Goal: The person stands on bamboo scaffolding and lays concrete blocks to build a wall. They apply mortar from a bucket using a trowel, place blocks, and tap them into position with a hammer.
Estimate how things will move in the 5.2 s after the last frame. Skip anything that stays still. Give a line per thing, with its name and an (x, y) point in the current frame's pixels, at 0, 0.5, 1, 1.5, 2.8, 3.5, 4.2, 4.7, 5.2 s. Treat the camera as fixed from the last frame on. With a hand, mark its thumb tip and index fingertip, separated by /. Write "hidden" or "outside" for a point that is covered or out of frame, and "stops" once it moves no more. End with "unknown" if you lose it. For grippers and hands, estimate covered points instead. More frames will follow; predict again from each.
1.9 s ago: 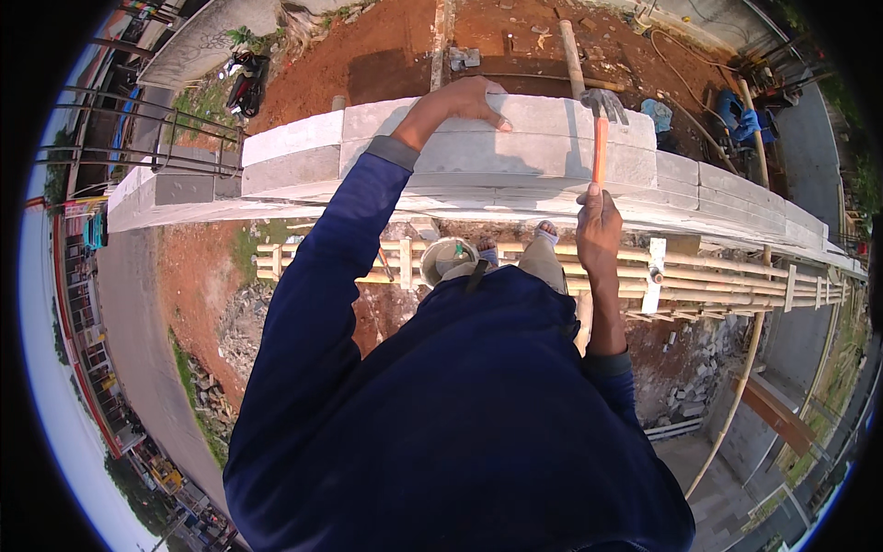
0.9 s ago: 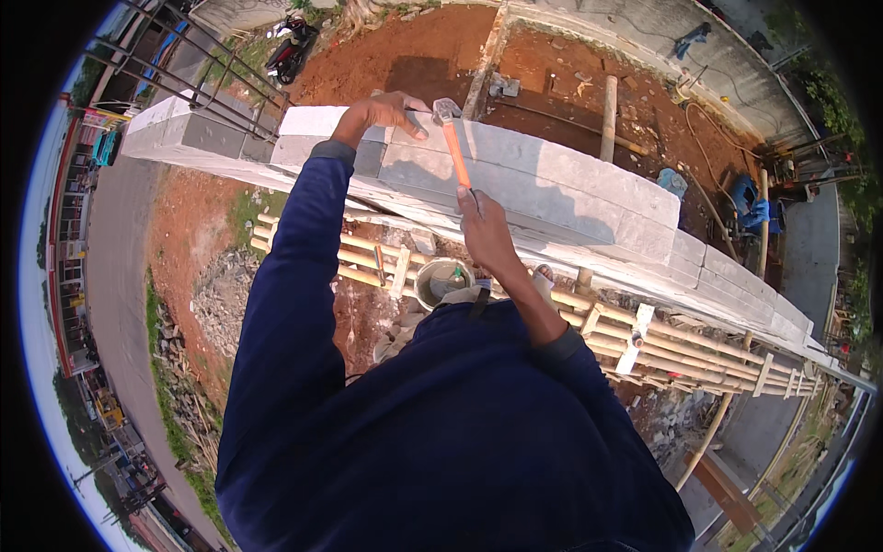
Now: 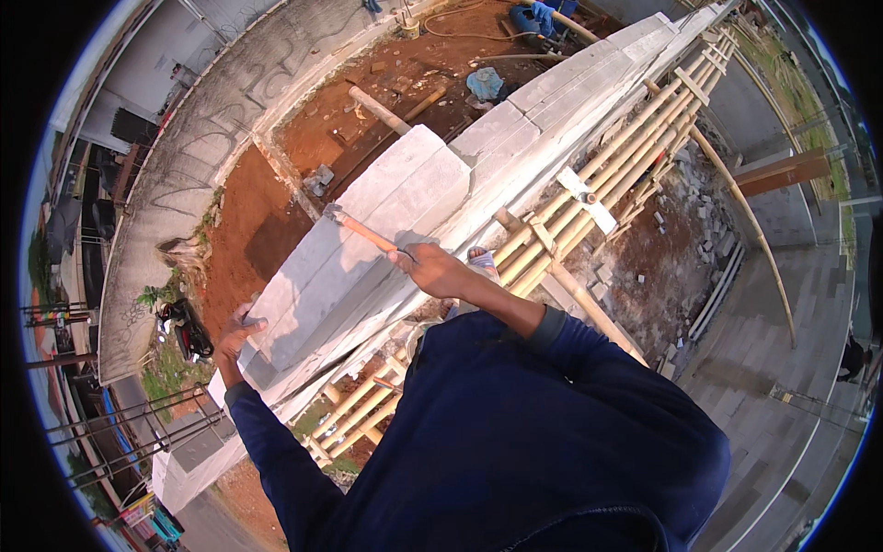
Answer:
claw hammer with orange handle: (364, 232) (483, 274) (565, 304) hidden (620, 271) (603, 201) (605, 192) (605, 192) hidden
left hand: (266, 327)/(261, 307) (233, 308)/(232, 306) (313, 210)/(304, 210) (319, 215)/(312, 226) (442, 109)/(424, 107) (592, 250)/(566, 225) (601, 233)/(578, 223) (556, 229)/(553, 235) (521, 325)/(522, 328)
right hand: (389, 256)/(407, 264) (501, 288)/(506, 288) (557, 314)/(557, 322) (586, 316)/(592, 331) (617, 280)/(617, 287) (602, 208)/(602, 213) (561, 246)/(557, 245) (606, 208)/(607, 214) (582, 197)/(583, 195)

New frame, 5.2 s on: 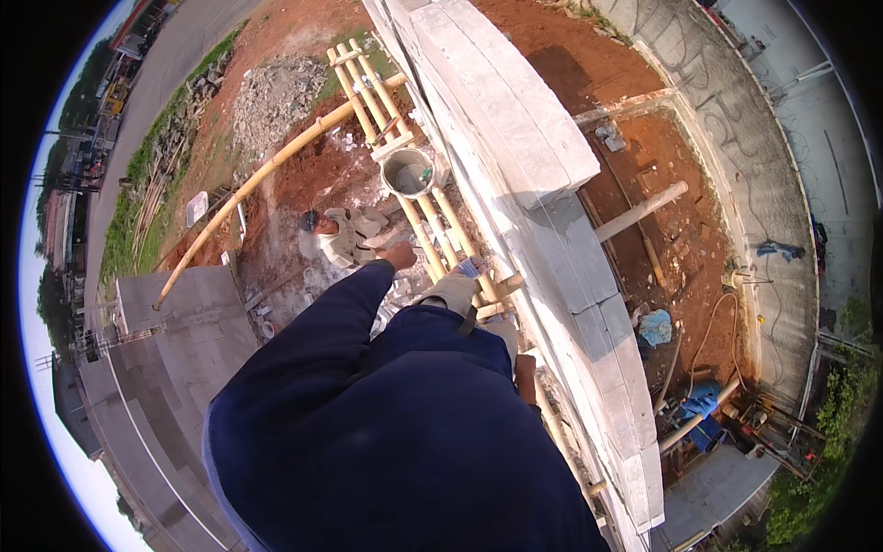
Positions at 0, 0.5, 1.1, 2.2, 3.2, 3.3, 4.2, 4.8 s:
mortar bucket: (407, 172) (407, 172) (415, 183) (419, 253) (471, 308) (471, 309) (409, 287) (410, 270)
trowel with green handle: (418, 177) (418, 177) (418, 177) (456, 284) (481, 276) (482, 277) (492, 215) (485, 204)
left hand: (408, 254)/(405, 255) (430, 294)/(433, 299) (406, 204)/(404, 214) (400, 290)/(396, 283) (434, 318)/(419, 315) (432, 319)/(418, 315) (380, 333)/(379, 328) (369, 313)/(369, 307)
right hand: (514, 361)/(516, 363) (534, 346)/(538, 352) (504, 330)/(523, 332) (461, 289)/(470, 277) (507, 328)/(516, 321) (510, 328)/(518, 320) (486, 237)/(501, 232) (489, 227)/(500, 224)

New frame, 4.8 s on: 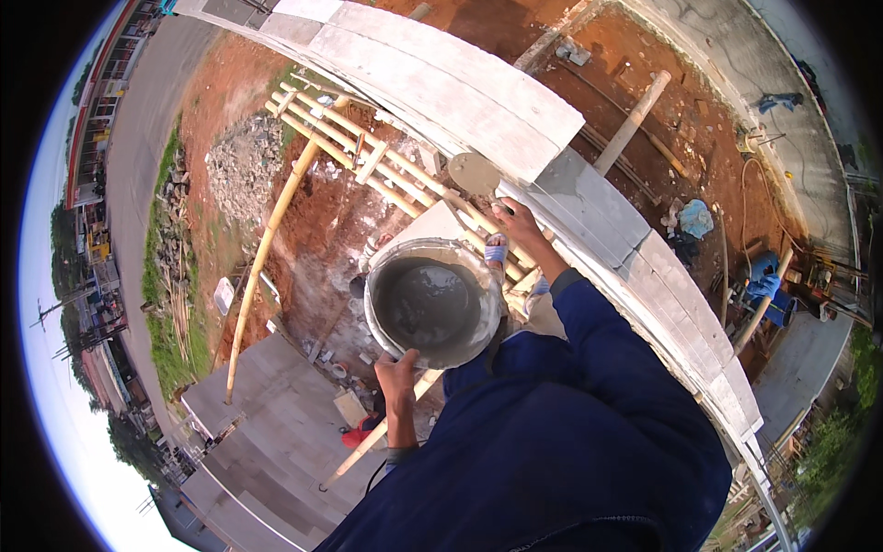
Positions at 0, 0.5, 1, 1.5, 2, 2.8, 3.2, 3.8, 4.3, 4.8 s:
mortar bucket: (432, 302) (444, 301) (471, 308) (497, 308) (518, 311) (521, 307) (525, 309) (510, 310) stops
trowel with green handle: (477, 177) (497, 191) (599, 205) (625, 233) (489, 246) (469, 275) (498, 266) (534, 156) (591, 216) (617, 241)
left hand: (413, 352)/(411, 343) (420, 349)/(418, 342) (446, 351)/(442, 346) (467, 349)/(460, 343) (486, 347)/(475, 341) (489, 343)/(470, 343) (495, 344)/(473, 350) (478, 347)/(464, 343) stops
right hand: (492, 209)/(501, 199) (524, 233)/(532, 223) (622, 281)/(633, 264) (649, 304)/(660, 289) (573, 314)/(574, 304) (541, 335)/(547, 329) (566, 333)/(569, 317) (595, 235)/(601, 231) (634, 291)/(643, 280) (650, 315)/(657, 304)

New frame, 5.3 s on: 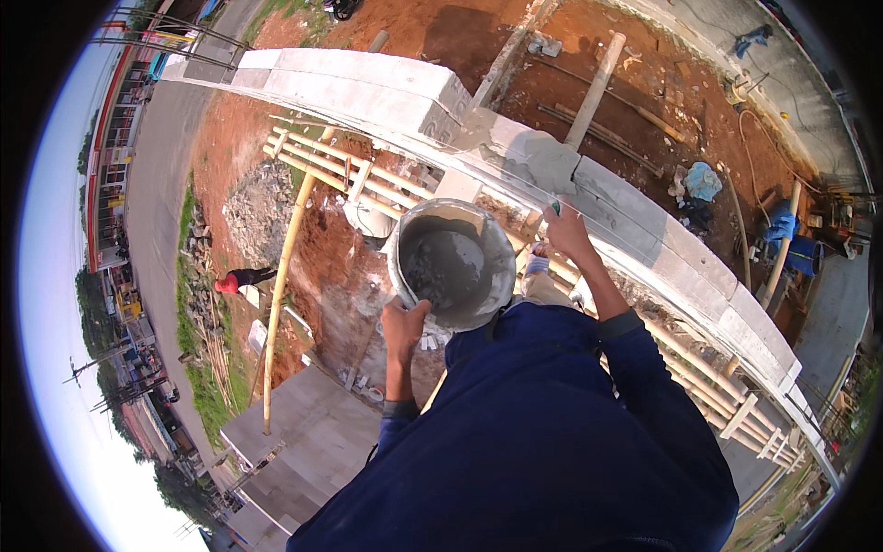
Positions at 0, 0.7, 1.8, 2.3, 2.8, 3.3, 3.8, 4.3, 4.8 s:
mortar bucket: (451, 264) (449, 261) (456, 260) (456, 261) (452, 255) (456, 253) (476, 254) (470, 254) (458, 255)
trowel with green handle: (549, 171) (591, 203) (611, 213) (587, 198) (607, 229) (638, 274) (490, 243) (471, 267) (554, 166)
left hand: (424, 303)/(416, 303) (419, 300)/(413, 302) (422, 296)/(414, 297) (421, 296)/(412, 298) (417, 291)/(411, 287) (417, 287)/(412, 287) (448, 285)/(434, 287) (442, 287)/(428, 290) (421, 295)/(415, 290)
right hand: (546, 207)/(554, 204) (587, 237)/(589, 247) (603, 237)/(606, 241) (581, 231)/(591, 230) (608, 259)/(610, 262) (632, 307)/(625, 312) (538, 272)/(542, 260) (504, 281)/(513, 269) (560, 203)/(575, 195)

